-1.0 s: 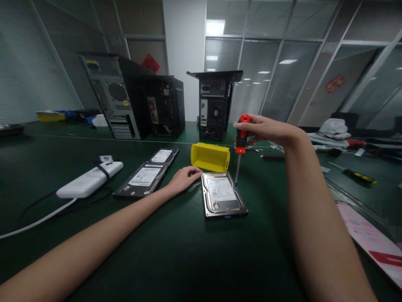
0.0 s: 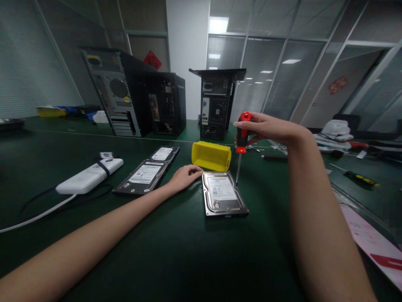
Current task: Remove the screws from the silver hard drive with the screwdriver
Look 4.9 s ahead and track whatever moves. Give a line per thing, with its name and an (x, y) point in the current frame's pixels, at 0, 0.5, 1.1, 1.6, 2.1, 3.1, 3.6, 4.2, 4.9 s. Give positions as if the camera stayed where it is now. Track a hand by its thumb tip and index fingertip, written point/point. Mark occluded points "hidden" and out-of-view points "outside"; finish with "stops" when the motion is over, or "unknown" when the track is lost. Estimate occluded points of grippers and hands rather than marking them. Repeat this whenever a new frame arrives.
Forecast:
red and black screwdriver: (242, 143) (243, 142) (243, 143) (242, 144) (243, 144) (288, 132) (285, 137) (288, 113) (284, 117)
left hand: (203, 172)/(203, 174) (203, 172)/(203, 174) (203, 172)/(204, 174) (203, 172)/(204, 174) (203, 172)/(204, 174) (254, 195)/(248, 189) (249, 194)/(245, 193) (250, 160)/(248, 171) (246, 173)/(241, 169)
right hand: (234, 130)/(237, 127) (234, 130)/(238, 127) (234, 129)/(238, 126) (233, 129)/(237, 126) (236, 133)/(239, 127) (286, 114)/(287, 112) (280, 120)/(282, 115) (301, 80)/(302, 85) (292, 85)/(297, 88)

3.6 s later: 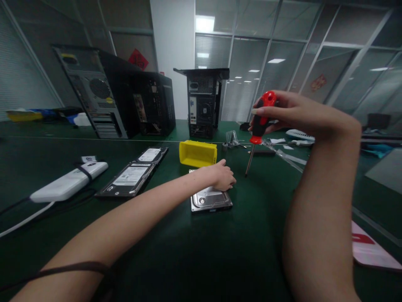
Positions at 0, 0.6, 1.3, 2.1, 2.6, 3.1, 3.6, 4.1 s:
red and black screwdriver: (258, 132) (257, 109) (254, 114) (248, 121) (250, 128) stops
left hand: (233, 188)/(231, 188) (231, 156)/(230, 167) (227, 168)/(224, 165) (228, 172)/(225, 169) (227, 182)/(222, 181) (226, 187)/(221, 185) (224, 183)/(220, 182) (221, 183)/(220, 183)
right hand: (252, 116)/(255, 112) (265, 79)/(268, 83) (256, 84)/(263, 87) (247, 95)/(249, 97) (244, 112)/(247, 107) (244, 114)/(245, 109) stops

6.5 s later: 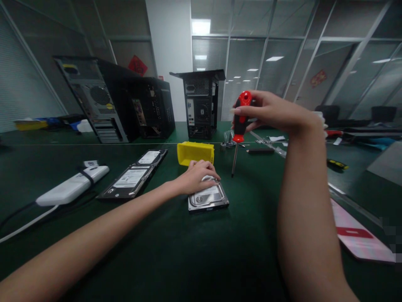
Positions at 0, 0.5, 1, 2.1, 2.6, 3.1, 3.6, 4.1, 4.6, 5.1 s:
red and black screwdriver: (239, 131) (237, 134) (231, 136) (224, 141) (224, 141) stops
right hand: (233, 116)/(233, 111) (230, 121)/(230, 114) (222, 123)/(224, 116) (219, 132)/(221, 122) (219, 134)/(220, 123) (217, 135)/(219, 124) (215, 133)/(218, 123) stops

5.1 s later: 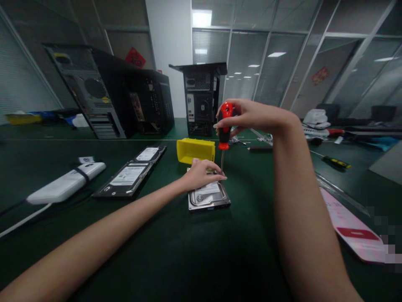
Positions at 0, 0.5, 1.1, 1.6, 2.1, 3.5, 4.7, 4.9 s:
right hand: (215, 131)/(222, 119) (215, 131)/(220, 119) (216, 129)/(217, 117) stops

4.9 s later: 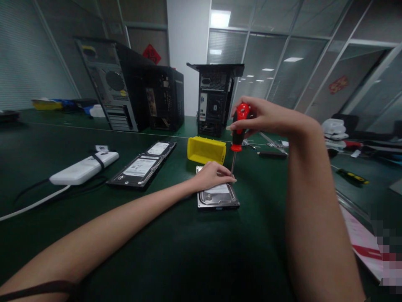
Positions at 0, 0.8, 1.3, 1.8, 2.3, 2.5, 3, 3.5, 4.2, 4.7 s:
red and black screwdriver: (237, 141) (239, 141) (239, 141) (238, 140) (242, 143) (243, 143) (244, 143) (246, 142) (241, 141) (243, 142)
right hand: (229, 132)/(234, 119) (228, 129)/(235, 120) (233, 118)/(234, 118) (228, 118)/(230, 117) (241, 123)/(233, 120) (240, 123)/(240, 124) (233, 115)/(237, 122) (241, 109)/(238, 120) (235, 118)/(237, 120) (239, 113)/(240, 117)

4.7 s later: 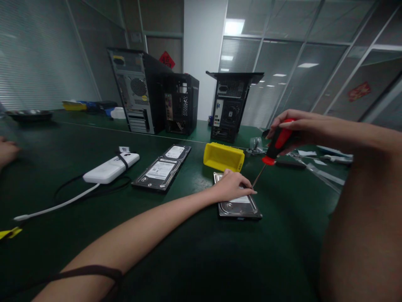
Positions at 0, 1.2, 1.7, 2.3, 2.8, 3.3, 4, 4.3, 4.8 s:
red and black screwdriver: (273, 154) (272, 154) (267, 154) (265, 152) stops
left hand: (257, 194)/(253, 193) (256, 173)/(253, 193) (258, 175)/(254, 196) (258, 176)/(254, 197) (259, 177)/(254, 196) (260, 175)/(261, 192) (262, 181)/(259, 190) (261, 176)/(260, 190) (260, 176)/(259, 190)
right hand: (272, 125)/(269, 128) (270, 126)/(271, 131) (264, 123)/(267, 135) (260, 129)/(260, 130) stops

